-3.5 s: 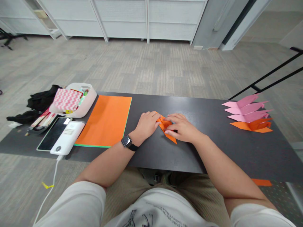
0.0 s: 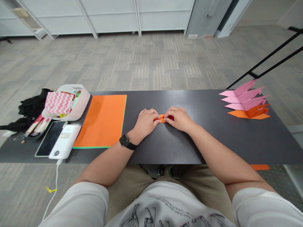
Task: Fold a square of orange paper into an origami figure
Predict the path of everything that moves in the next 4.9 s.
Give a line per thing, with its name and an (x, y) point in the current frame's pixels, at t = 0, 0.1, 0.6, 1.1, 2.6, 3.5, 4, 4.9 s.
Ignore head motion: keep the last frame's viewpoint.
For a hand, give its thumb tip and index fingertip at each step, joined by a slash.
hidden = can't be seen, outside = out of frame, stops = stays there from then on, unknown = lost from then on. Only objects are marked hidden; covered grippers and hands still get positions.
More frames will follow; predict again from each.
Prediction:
left hand: (160, 120)/(160, 121) (160, 120)/(159, 121) (159, 120)/(159, 121) (159, 121)/(162, 123) (157, 122)/(163, 124) (157, 125)/(162, 125) (158, 126)/(162, 125) (156, 130)/(156, 126)
right hand: (165, 119)/(165, 120) (164, 119)/(165, 120) (165, 119)/(165, 120) (165, 119)/(165, 120) (167, 119)/(168, 118) (171, 117)/(169, 116) (168, 117)/(167, 116) (164, 122)/(163, 123)

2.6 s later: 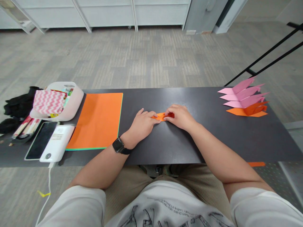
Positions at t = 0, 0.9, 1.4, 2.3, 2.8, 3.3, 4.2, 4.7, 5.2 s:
partly folded orange origami paper: (160, 117) (162, 116) (161, 116) (156, 118) (156, 118) (159, 117) (161, 117) (159, 115) (161, 110)
left hand: (154, 121)/(161, 123) (155, 125)/(160, 124) (156, 125)/(160, 124) (154, 129)/(154, 125) (151, 129)/(149, 126) (158, 121)/(158, 120) (159, 116)/(159, 118) (159, 115)/(158, 114) (157, 112)/(158, 111)
right hand: (165, 118)/(166, 117) (169, 115)/(167, 115) (167, 115)/(165, 115) (163, 121)/(161, 122) (163, 121)/(160, 121) (163, 121)/(160, 121) (163, 116)/(162, 118) (162, 114)/(160, 112) (164, 112)/(162, 107)

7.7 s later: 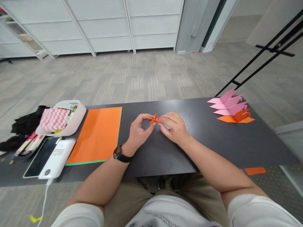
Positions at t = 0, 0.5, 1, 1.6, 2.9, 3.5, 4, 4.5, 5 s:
partly folded orange origami paper: (155, 119) (153, 123) (155, 125) (154, 122) (151, 120) (155, 124) (156, 126) (156, 131) (156, 133)
left hand: (154, 123)/(151, 120) (155, 124)/(156, 123) (157, 125)/(158, 125) (157, 124)/(154, 125) (152, 119)/(148, 123) (157, 123)/(153, 126) (155, 121)/(149, 127) (153, 124)/(150, 117) (152, 127)/(153, 126)
right hand: (159, 124)/(156, 122) (160, 125)/(157, 125) (162, 124)/(159, 121) (160, 123)/(158, 125) (154, 131)/(156, 129) (155, 126)/(156, 123) (155, 125)/(158, 126) (159, 124)/(158, 118) (157, 131)/(154, 126)

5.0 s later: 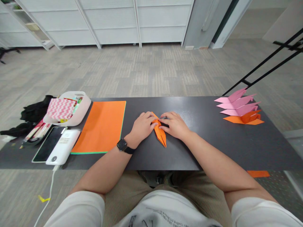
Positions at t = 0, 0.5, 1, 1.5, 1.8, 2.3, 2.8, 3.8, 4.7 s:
partly folded orange origami paper: (159, 129) (159, 130) (159, 130) (159, 130) (159, 130) (159, 130) (161, 120) stops
left hand: (156, 123)/(157, 121) (156, 128)/(159, 123) (158, 131)/(157, 121) (159, 134)/(157, 119) (159, 135)/(157, 119) (160, 141)/(156, 119) (155, 125)/(153, 118) (154, 126)/(158, 121) (157, 123)/(160, 119)
right hand: (160, 127)/(157, 122) (160, 128)/(155, 124) (160, 128)/(156, 125) (162, 131)/(157, 125) (163, 133)/(156, 125) (163, 139)/(155, 123) (170, 119)/(164, 114) (166, 124)/(158, 121) (165, 117)/(162, 119)

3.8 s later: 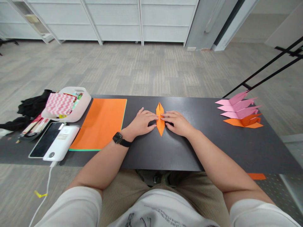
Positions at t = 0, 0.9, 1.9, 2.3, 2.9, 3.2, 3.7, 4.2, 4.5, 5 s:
partly folded orange origami paper: (160, 119) (161, 120) (160, 123) (161, 123) (160, 124) (161, 124) (160, 124) (161, 126) stops
left hand: (155, 125)/(159, 121) (158, 123)/(161, 119) (157, 120)/(159, 116) (157, 121)/(158, 110) (158, 120)/(160, 117) (158, 121)/(162, 116) (159, 120)/(162, 114) (159, 122)/(162, 117) stops
right hand: (166, 124)/(159, 120) (166, 117)/(163, 118) (163, 121)/(163, 121) (164, 120)/(161, 108) (163, 119)/(160, 116) (163, 119)/(159, 117) (163, 119)/(160, 115) (164, 121)/(161, 117) stops

